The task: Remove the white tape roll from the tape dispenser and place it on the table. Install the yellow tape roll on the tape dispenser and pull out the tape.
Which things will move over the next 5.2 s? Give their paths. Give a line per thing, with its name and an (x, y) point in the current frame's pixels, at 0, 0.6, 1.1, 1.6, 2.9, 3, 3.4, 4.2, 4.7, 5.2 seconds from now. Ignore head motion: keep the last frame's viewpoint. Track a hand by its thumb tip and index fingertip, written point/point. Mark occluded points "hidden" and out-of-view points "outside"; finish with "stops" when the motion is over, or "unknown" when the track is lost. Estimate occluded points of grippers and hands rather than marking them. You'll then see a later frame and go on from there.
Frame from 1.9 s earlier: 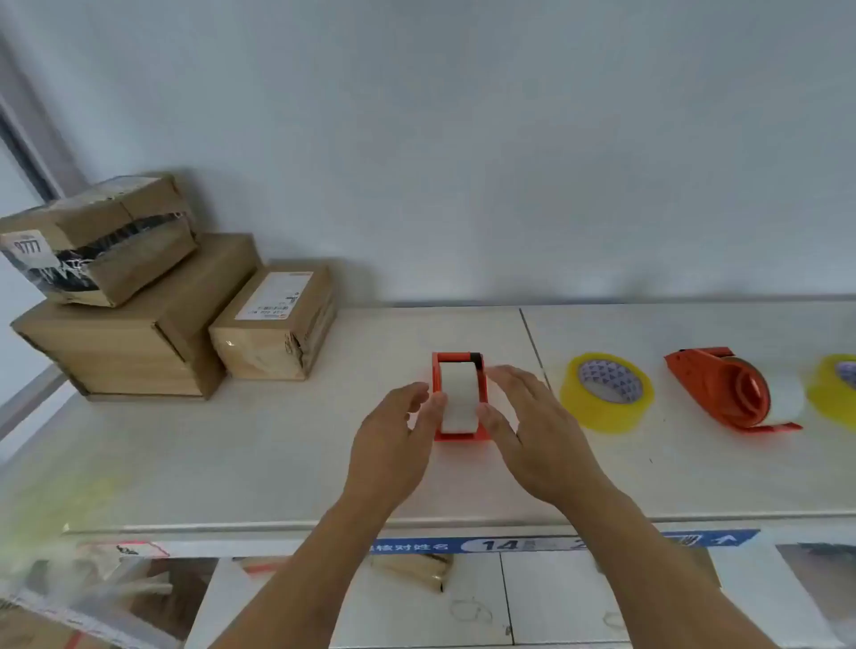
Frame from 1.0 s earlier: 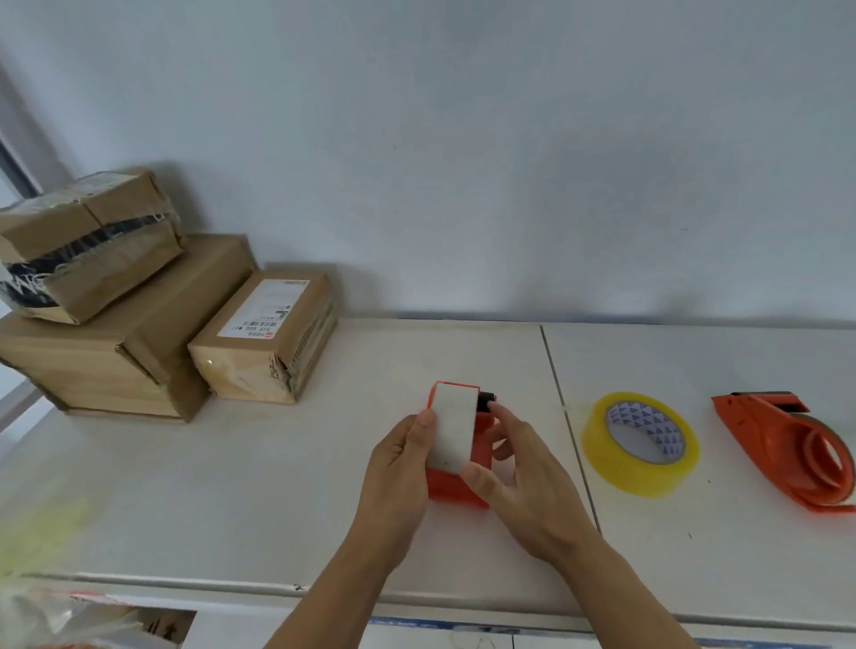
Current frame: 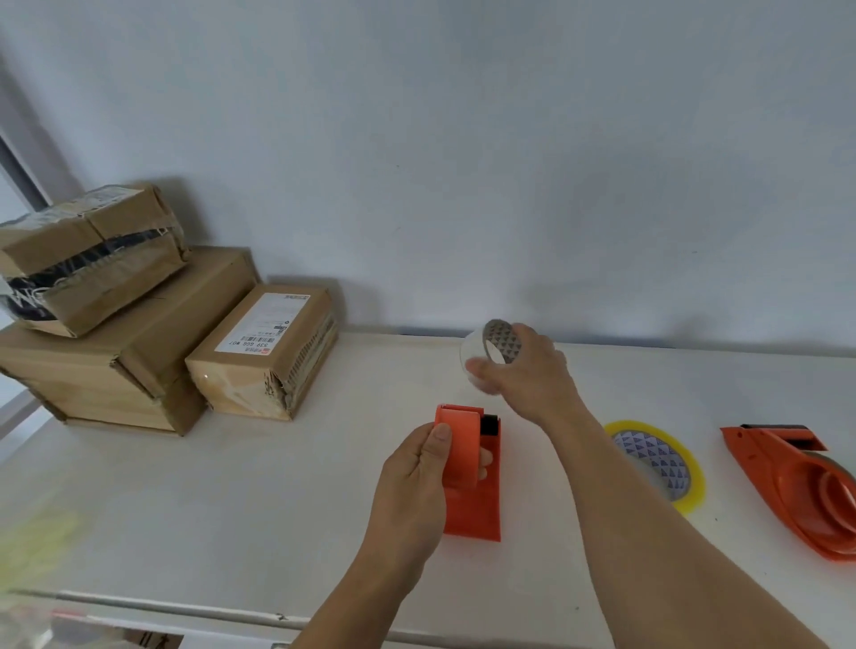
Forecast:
orange tape dispenser: (468, 471) (465, 470) (474, 476) (497, 492) (511, 516) (507, 514) (507, 511) (517, 529) stops
yellow tape roll: (651, 468) (651, 468) (644, 466) (541, 483) (506, 517) (501, 513) (500, 512) (507, 529) (508, 540) (497, 539)
left hand: (436, 421)/(475, 441) (433, 425)/(470, 444) (441, 439)/(479, 460) (457, 446)/(491, 451) (524, 484)/(521, 494) (521, 475)/(518, 484) (509, 474)/(507, 477) (514, 493)/(517, 492) (516, 510)/(520, 512) (512, 493)/(524, 519)
right hand: (469, 360)/(500, 335) (493, 360)/(519, 344) (595, 480)/(618, 458) (548, 477)/(539, 469) (505, 431)/(504, 453) (505, 428)/(507, 452) (523, 422)/(533, 454) (536, 439)/(547, 457) (524, 422)/(529, 441) (515, 408)/(520, 427)

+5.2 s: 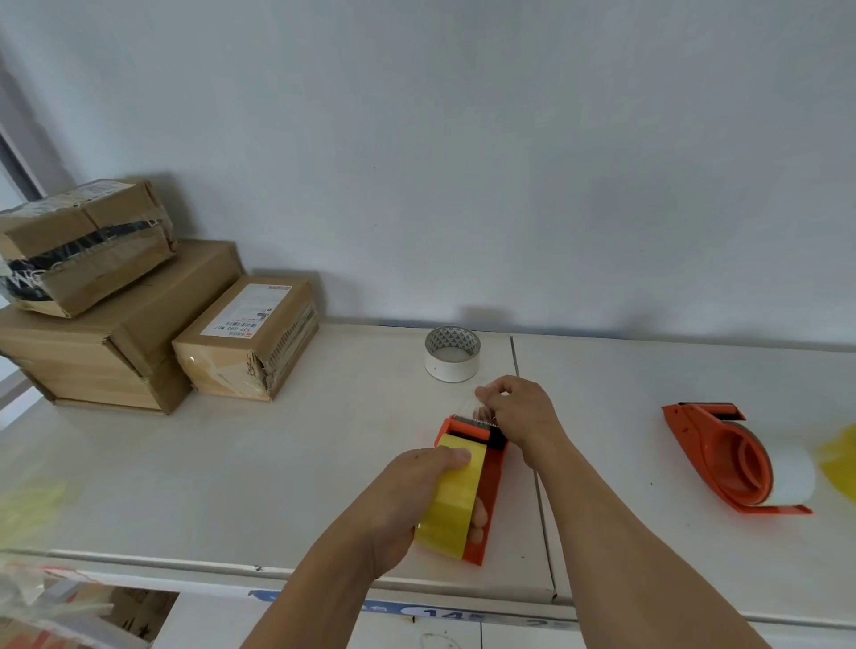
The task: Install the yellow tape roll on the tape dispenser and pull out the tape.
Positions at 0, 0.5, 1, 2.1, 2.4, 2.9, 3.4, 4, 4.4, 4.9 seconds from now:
orange tape dispenser: (468, 488) (464, 486) (464, 485) (465, 459) (470, 445) (473, 416) (478, 412) (448, 430) (422, 439) (425, 443)
yellow tape roll: (452, 494) (451, 492) (448, 493) (435, 479) (440, 470) (440, 444) (455, 444) (477, 460) (464, 452) (460, 456)
left hand: (465, 454)/(477, 477) (476, 463)/(473, 471) (470, 468)/(471, 474) (452, 447)/(453, 446) (453, 435)/(461, 444) (446, 402)/(469, 418) (424, 409)/(454, 413) (378, 427)/(393, 431) (334, 431)/(350, 430) (360, 412)/(369, 415)
right hand: (477, 387)/(482, 405) (486, 376)/(490, 387) (486, 373)/(490, 383) (468, 410)/(451, 412) (474, 405)/(438, 411) (510, 402)/(453, 393) (473, 443)/(454, 411) (452, 437)/(439, 375) (420, 443)/(414, 395) (397, 450)/(396, 412)

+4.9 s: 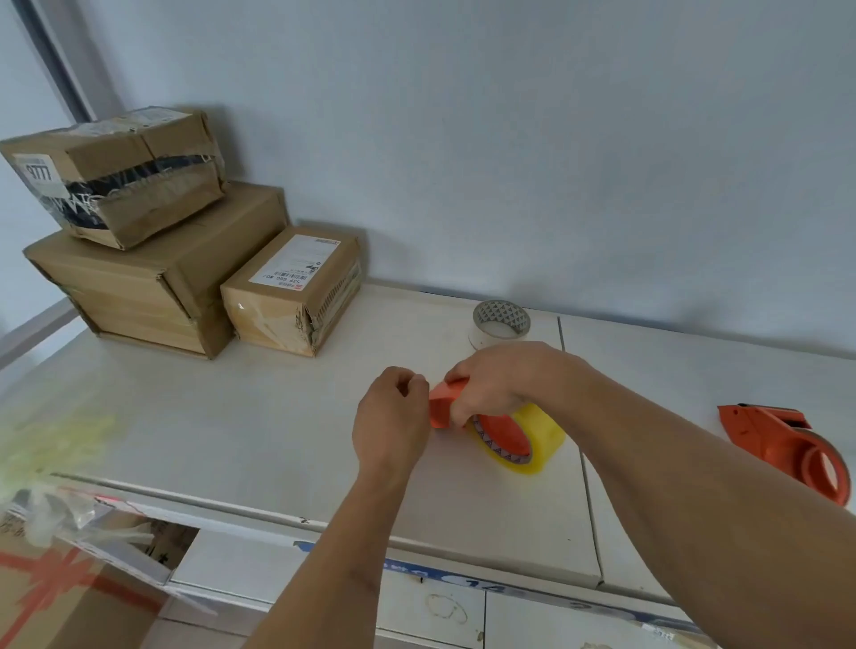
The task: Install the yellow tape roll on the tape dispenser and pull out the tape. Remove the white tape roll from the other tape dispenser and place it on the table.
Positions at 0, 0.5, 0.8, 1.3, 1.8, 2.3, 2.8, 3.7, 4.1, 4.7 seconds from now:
orange tape dispenser: (481, 416) (489, 424) (491, 430) (523, 460) (535, 439) stops
yellow tape roll: (516, 434) (525, 444) (531, 448) (564, 483) (558, 467) stops
orange tape dispenser: (785, 452) (785, 452) (785, 452) (785, 452) (785, 452) (785, 452) (785, 452) (820, 472) (789, 462) (836, 482)
white tape roll: outside outside outside outside outside outside outside outside (809, 469) outside
left hand: (411, 377)/(420, 381) (414, 368)/(407, 357) (413, 377)/(409, 367) (443, 393)/(445, 394) (450, 384)/(444, 384) (538, 461)/(520, 465) (816, 549)/(776, 526) outside (847, 456)/(854, 468) outside
right hand: (451, 420)/(446, 381) (459, 432)/(455, 391) (465, 434)/(459, 396) (497, 465)/(491, 425) (497, 401)/(506, 418) (626, 502)/(622, 490) outside outside outside/(831, 434) outside

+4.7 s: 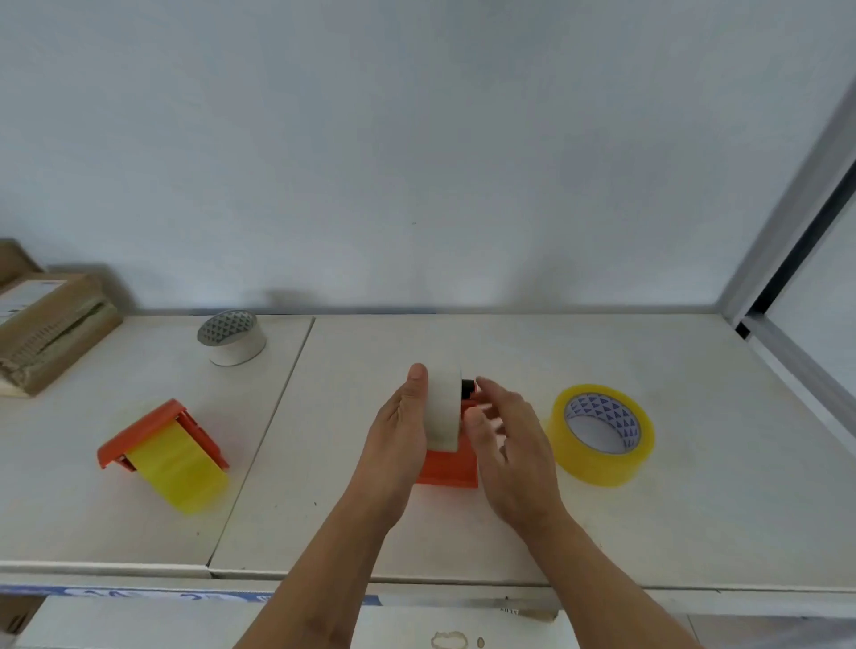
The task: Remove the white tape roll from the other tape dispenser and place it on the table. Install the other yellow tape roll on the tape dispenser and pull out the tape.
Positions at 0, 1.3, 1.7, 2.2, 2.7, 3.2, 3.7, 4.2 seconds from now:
orange tape dispenser: (448, 435) (443, 424) (447, 424) (450, 425) (464, 435) (472, 451) (487, 463) (492, 470)
white tape roll: (443, 409) (485, 334) (484, 344) (492, 347) stops
yellow tape roll: (601, 432) (601, 432) (601, 432) (602, 425) (559, 424) (510, 439) (487, 447) (490, 464)
left hand: (414, 364)/(459, 386) (396, 361)/(452, 403) (398, 362)/(447, 400) (404, 373)/(452, 413) (417, 389)/(471, 422) (434, 399)/(483, 412) (453, 418)/(510, 424) (501, 453)/(509, 446)
right hand: (471, 407)/(475, 377) (456, 344)/(485, 315) (478, 334)/(497, 321) (551, 429)/(575, 413) (574, 415)/(557, 417) (525, 428)/(521, 411) (511, 439)/(505, 405) (490, 411)/(480, 403)

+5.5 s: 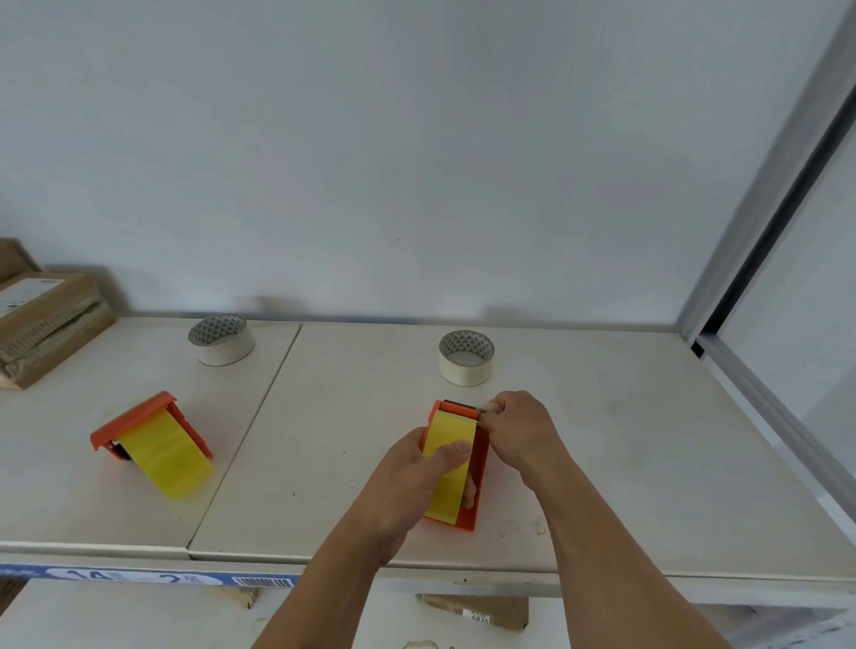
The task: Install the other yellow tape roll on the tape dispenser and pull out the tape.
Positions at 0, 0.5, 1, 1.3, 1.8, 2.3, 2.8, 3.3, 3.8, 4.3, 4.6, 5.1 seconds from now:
orange tape dispenser: (457, 464) (458, 465) (461, 464) (452, 465) (451, 465) (451, 464) (447, 458) (445, 435) (459, 444) (463, 429) (456, 413) (458, 405)
yellow tape roll: (447, 466) (448, 467) (451, 470) (438, 468) (431, 468) (429, 467) (419, 471) (414, 454) (421, 462) (424, 450) (420, 434) (426, 434)
left hand: (466, 439)/(463, 452) (466, 436)/(461, 445) (466, 445)/(464, 449) (464, 431)/(465, 458) (463, 444)/(466, 461) (459, 444)/(465, 460) (447, 459)/(448, 469) (439, 437)/(446, 448) (438, 438)/(452, 449) (438, 426)/(453, 436) (426, 407)/(445, 417) (405, 399)/(438, 419)
right hand: (485, 412)/(489, 428) (472, 397)/(481, 411) (478, 373)/(483, 391) (475, 375)/(479, 394) (483, 374)/(479, 384) (486, 374)/(482, 384) (483, 406)/(478, 398) (468, 402)/(447, 402) (463, 409)/(437, 409) (488, 380)/(440, 386) (486, 395)/(442, 391) (478, 404)/(439, 396)

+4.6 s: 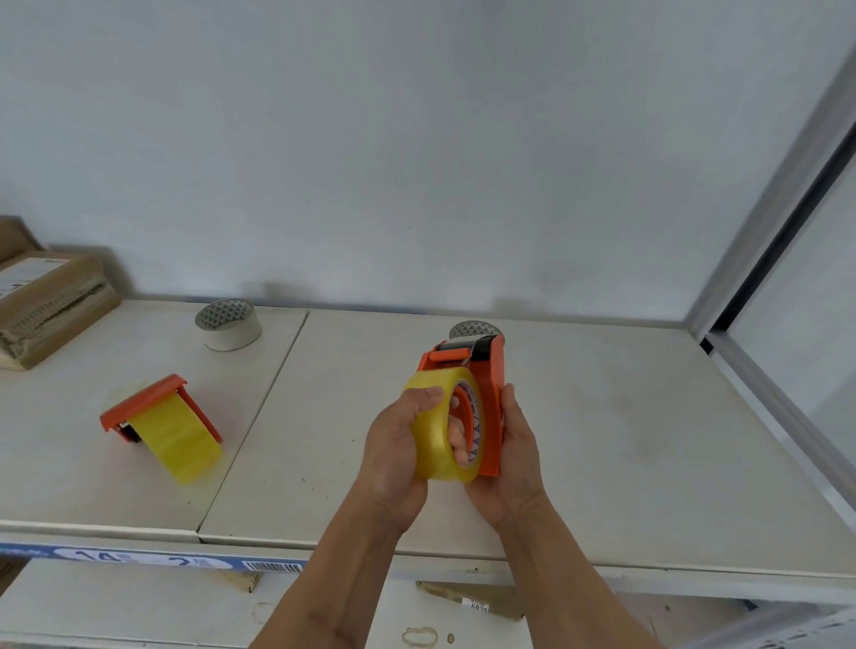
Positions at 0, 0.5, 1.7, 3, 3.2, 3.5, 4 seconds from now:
orange tape dispenser: (471, 404) (473, 396) (424, 414) (459, 450) (472, 463) (476, 471) (479, 468)
yellow tape roll: (444, 423) (449, 423) (460, 427) (502, 468) (510, 483) (519, 494) (520, 493)
left hand: (443, 396)/(462, 407) (421, 388)/(453, 409) (350, 410)/(354, 410) (373, 390)/(378, 395) (399, 394)/(405, 402) (379, 413)/(384, 420) (396, 399)/(396, 403)
right hand: (500, 387)/(454, 381) (493, 396)/(453, 386) (391, 414)/(407, 391) (426, 454)/(440, 424) (440, 467)/(446, 434) (442, 474)/(453, 440) (430, 441)/(452, 421)

